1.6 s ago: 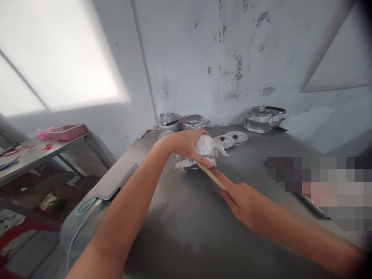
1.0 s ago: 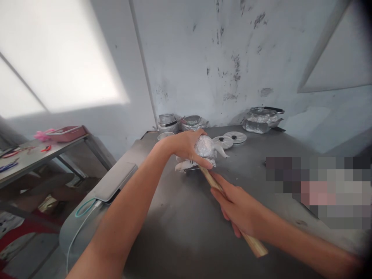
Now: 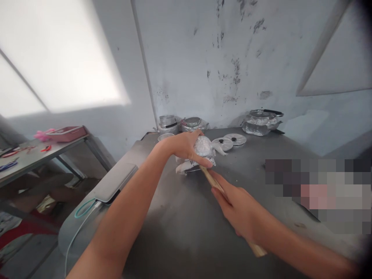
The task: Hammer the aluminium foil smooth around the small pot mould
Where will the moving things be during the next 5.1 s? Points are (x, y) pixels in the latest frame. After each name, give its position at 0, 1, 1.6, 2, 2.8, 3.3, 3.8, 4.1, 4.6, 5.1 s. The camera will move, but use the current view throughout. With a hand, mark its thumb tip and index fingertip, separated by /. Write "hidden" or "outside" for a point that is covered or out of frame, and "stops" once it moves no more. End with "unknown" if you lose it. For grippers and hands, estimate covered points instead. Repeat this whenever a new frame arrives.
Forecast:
wooden-handled hammer: (223, 198) (221, 196) (222, 198) (222, 199) (220, 199) (219, 199) (219, 197) (221, 200) (222, 209) (222, 208)
right hand: (216, 189)/(208, 175) (214, 190)/(206, 170) (215, 192)/(205, 177) (214, 193)/(205, 176) (213, 193)/(204, 175) (214, 193)/(204, 176) (212, 192)/(203, 175) (212, 191)/(214, 202) (206, 194)/(209, 203) (207, 191)/(214, 203)

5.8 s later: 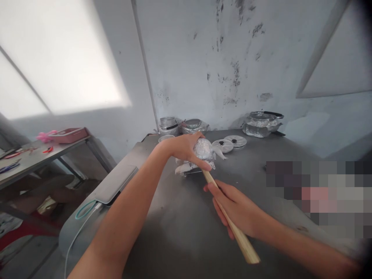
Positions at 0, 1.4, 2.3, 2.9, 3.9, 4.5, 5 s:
right hand: (209, 186)/(207, 199) (208, 187)/(211, 201) (209, 186)/(209, 198) (208, 190)/(211, 205) stops

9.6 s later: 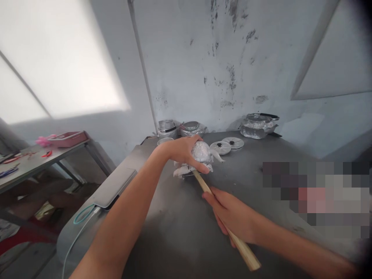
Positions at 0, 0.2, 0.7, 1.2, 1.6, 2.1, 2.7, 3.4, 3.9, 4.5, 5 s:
wooden-handled hammer: (218, 209) (218, 208) (218, 207) (218, 208) (218, 210) (217, 208) (217, 207) (218, 206) (218, 206) (219, 205) (221, 197)
left hand: (207, 171)/(204, 139) (206, 171)/(205, 139) (206, 171)/(205, 140) (206, 171)/(205, 139) (205, 170)/(205, 139) (205, 170)/(205, 139) (206, 171)/(205, 139) (206, 171)/(204, 139) (205, 170)/(204, 139) (206, 171)/(204, 139) (194, 160)/(197, 138)
right hand: (206, 194)/(210, 208) (206, 190)/(209, 205) (206, 190)/(209, 203) (206, 193)/(209, 206) (207, 192)/(211, 206) (206, 193)/(210, 207) (206, 188)/(208, 201) (206, 192)/(210, 206) (206, 191)/(209, 205) (207, 187)/(211, 202) (209, 185)/(215, 198)

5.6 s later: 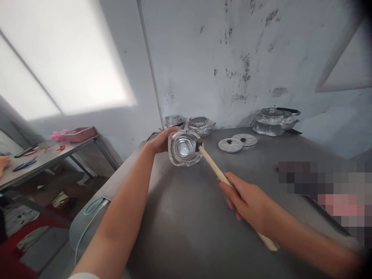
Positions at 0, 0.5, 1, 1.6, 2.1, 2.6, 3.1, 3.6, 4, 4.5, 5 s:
small foil-wrapped teapot mould: (185, 147) (186, 154) (186, 155) (187, 155) (188, 152) (194, 151) (200, 154) (201, 155) stops
wooden-handled hammer: (224, 181) (227, 172) (227, 169) (225, 171) (224, 171) (225, 181) (227, 185) (225, 190) (235, 190) (240, 186) (244, 182)
left hand: (179, 128)/(186, 139) (180, 133)/(187, 144) (181, 133)/(189, 146) (181, 133)/(186, 145) (182, 129)/(188, 142) (196, 144)/(200, 131) (197, 163)/(209, 136) (200, 168)/(214, 137) (204, 170)/(214, 138) (210, 169)/(213, 135) (213, 167)/(213, 134)
right hand: (223, 183)/(228, 195) (227, 178)/(232, 189) (227, 176)/(236, 190) (224, 177)/(234, 191) (224, 177)/(232, 191) (223, 183)/(232, 199) (222, 184)/(230, 202) (220, 189)/(224, 202) (238, 206)/(234, 207) unknown

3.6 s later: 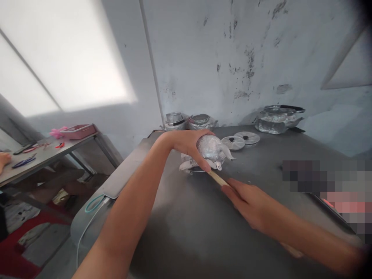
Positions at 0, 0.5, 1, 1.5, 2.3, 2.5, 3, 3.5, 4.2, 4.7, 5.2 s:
wooden-handled hammer: (228, 188) (238, 189) (243, 184) (247, 180) (242, 183) (243, 182) (243, 187) (241, 186) (239, 190) (239, 189) (240, 187)
left hand: (204, 166)/(217, 134) (207, 168)/(218, 136) (214, 167)/(216, 132) (217, 165)/(216, 131) (214, 161)/(211, 129) (215, 163)/(211, 130) (208, 162)/(211, 130) stops
right hand: (224, 187)/(227, 200) (242, 205)/(237, 206) unknown

